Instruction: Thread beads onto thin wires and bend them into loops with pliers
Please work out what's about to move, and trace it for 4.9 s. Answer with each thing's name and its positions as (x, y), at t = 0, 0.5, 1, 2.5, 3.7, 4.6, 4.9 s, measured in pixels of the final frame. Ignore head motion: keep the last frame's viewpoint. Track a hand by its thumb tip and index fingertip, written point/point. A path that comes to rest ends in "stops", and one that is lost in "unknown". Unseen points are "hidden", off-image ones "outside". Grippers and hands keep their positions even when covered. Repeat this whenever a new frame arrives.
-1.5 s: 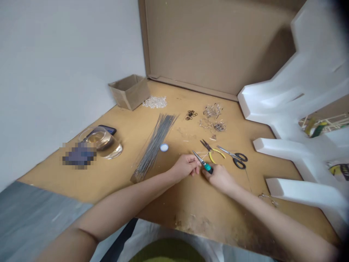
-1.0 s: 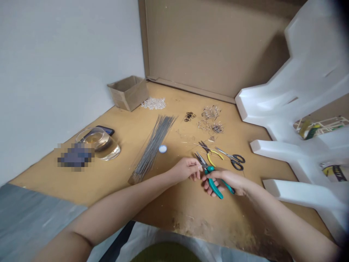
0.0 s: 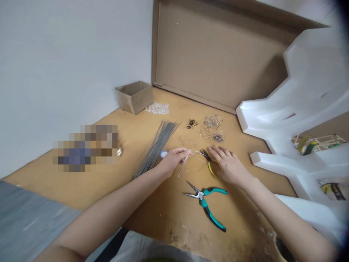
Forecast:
short bunch of thin wires: (184, 162) (183, 161) (183, 160) (191, 165) (188, 163) (199, 162) (202, 170)
long bunch of thin wires: (200, 154) (200, 156) (215, 141) (205, 139) (211, 145) (219, 145) (224, 148)
left hand: (191, 152)/(192, 155) (190, 150)/(191, 154) (190, 149)/(191, 152) (195, 155)/(195, 157) (180, 149)/(191, 153) (199, 164)/(198, 171) (203, 171)/(202, 180)
right hand: (216, 164)/(210, 150) (213, 157)/(211, 158) (220, 147)/(220, 148) (197, 162)/(196, 167) (191, 161)/(191, 162) (203, 156)/(199, 155) (210, 158)/(206, 160)

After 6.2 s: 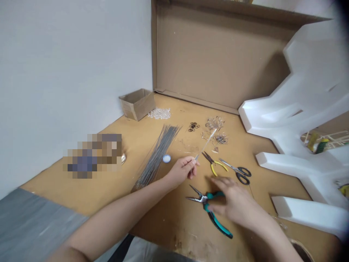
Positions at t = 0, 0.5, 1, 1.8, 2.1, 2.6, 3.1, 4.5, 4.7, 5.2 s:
teal-handled needle-nose pliers: (208, 202) (215, 194) (215, 179) (213, 180) stops
short bunch of thin wires: (195, 160) (191, 155) (194, 158) (201, 170) (202, 172) stops
long bunch of thin wires: (207, 143) (203, 137) (208, 141) (213, 162) (214, 163) stops
left hand: (197, 161)/(199, 167) (193, 156)/(196, 161) (196, 159)/(199, 166) (202, 173)/(206, 180) (202, 174)/(207, 180) (202, 175)/(206, 182) stops
right hand: (210, 205)/(208, 177) (219, 201)/(214, 190) (217, 190)/(206, 179) (215, 190)/(205, 186) (214, 191)/(203, 184) (214, 190)/(205, 186) stops

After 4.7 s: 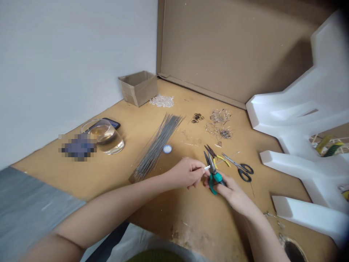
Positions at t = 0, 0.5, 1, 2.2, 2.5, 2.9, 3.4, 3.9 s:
teal-handled needle-nose pliers: (215, 177) (216, 177) (216, 177) (215, 176) (215, 176) (212, 174) (209, 167) (209, 168)
short bunch of thin wires: (205, 168) (205, 168) (205, 168) (204, 168) (204, 168) (201, 167) (199, 159) (199, 161)
long bunch of thin wires: (221, 160) (221, 160) (221, 160) (220, 160) (220, 160) (217, 161) (214, 152) (216, 152)
left hand: (204, 171)/(209, 179) (205, 171)/(209, 179) (204, 170)/(209, 179) (204, 169)/(209, 178) (204, 170)/(208, 178) (202, 166)/(205, 175) (200, 163)/(202, 170) (199, 163)/(202, 169)
right hand: (214, 186)/(207, 182) (215, 186)/(206, 181) (215, 186)/(207, 182) (213, 183)/(209, 184) (210, 182)/(209, 185) (204, 172)/(206, 182) (204, 174)/(204, 176) (202, 170)/(204, 175)

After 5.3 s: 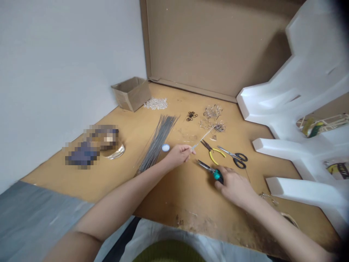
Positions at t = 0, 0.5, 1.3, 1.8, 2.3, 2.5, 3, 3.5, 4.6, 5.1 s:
short bunch of thin wires: (193, 148) (201, 156) (204, 159) (202, 160) (204, 160) (204, 160) (203, 159) (198, 159) (196, 149) (196, 150)
long bunch of thin wires: (205, 136) (216, 147) (219, 152) (220, 152) (220, 153) (221, 151) (217, 152) (209, 150) (206, 141) (206, 143)
left hand: (192, 150)/(195, 155) (200, 158)/(202, 166) (204, 161)/(205, 168) (201, 162)/(203, 167) (204, 163)/(206, 168) (205, 162)/(206, 169) (204, 161)/(206, 169) (199, 159)/(200, 167) (196, 150)/(199, 156) (197, 152)/(200, 158)
right hand: (218, 180)/(214, 170) (211, 159)/(209, 154) (214, 152)/(210, 152) (214, 153)/(211, 153) (216, 152)/(212, 152) (215, 152)/(211, 151) (214, 151)/(211, 151) (212, 156)/(209, 160) (235, 187)/(209, 181) (221, 182)/(210, 175)

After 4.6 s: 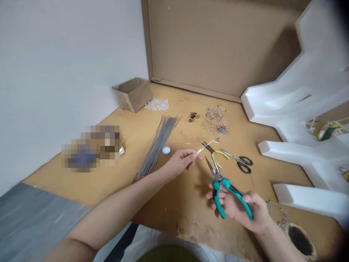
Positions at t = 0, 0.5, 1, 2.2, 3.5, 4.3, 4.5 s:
teal-handled needle-nose pliers: (222, 185) (220, 178) (212, 170) (212, 171) (207, 166) (209, 165) (210, 165)
short bunch of thin wires: (197, 153) (198, 154) (199, 160) (201, 163) (199, 160) stops
long bunch of thin wires: (208, 145) (208, 146) (210, 152) (212, 155) (214, 149) (214, 145) (214, 144)
left hand: (198, 154)/(201, 161) (198, 156)/(201, 163) (200, 161)/(203, 168) (202, 164)/(205, 172) (202, 161)/(202, 169) stops
right hand: (239, 196)/(211, 188) (224, 190)/(212, 181) (217, 182)/(204, 170) (213, 180)/(208, 177) (207, 175)/(202, 170) (210, 175)/(206, 173) (210, 175)/(206, 174)

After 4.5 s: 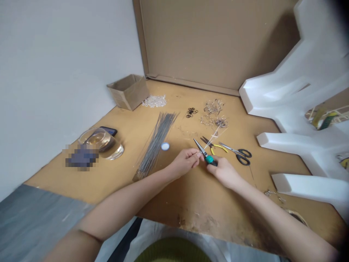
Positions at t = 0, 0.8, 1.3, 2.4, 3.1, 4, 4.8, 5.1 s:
teal-handled needle-nose pliers: (209, 159) (210, 161) (212, 160) (211, 164) (213, 164) (212, 173) stops
short bunch of thin wires: (200, 154) (201, 156) (202, 156) (201, 158) (193, 149) (206, 161) stops
long bunch of thin wires: (212, 138) (213, 143) (213, 140) (212, 146) (199, 139) (219, 150) (222, 151) (220, 152)
left hand: (201, 154)/(202, 161) (203, 155)/(204, 164) (203, 156)/(204, 164) (204, 159)/(204, 167) (196, 148)/(196, 155) (206, 162)/(205, 170) stops
right hand: (209, 168)/(205, 167) (211, 169)/(209, 169) (213, 169)/(212, 169) (209, 170)/(207, 169) (215, 172)/(211, 171) (212, 154)/(209, 155) (215, 155)/(211, 154) (214, 156)/(212, 157)

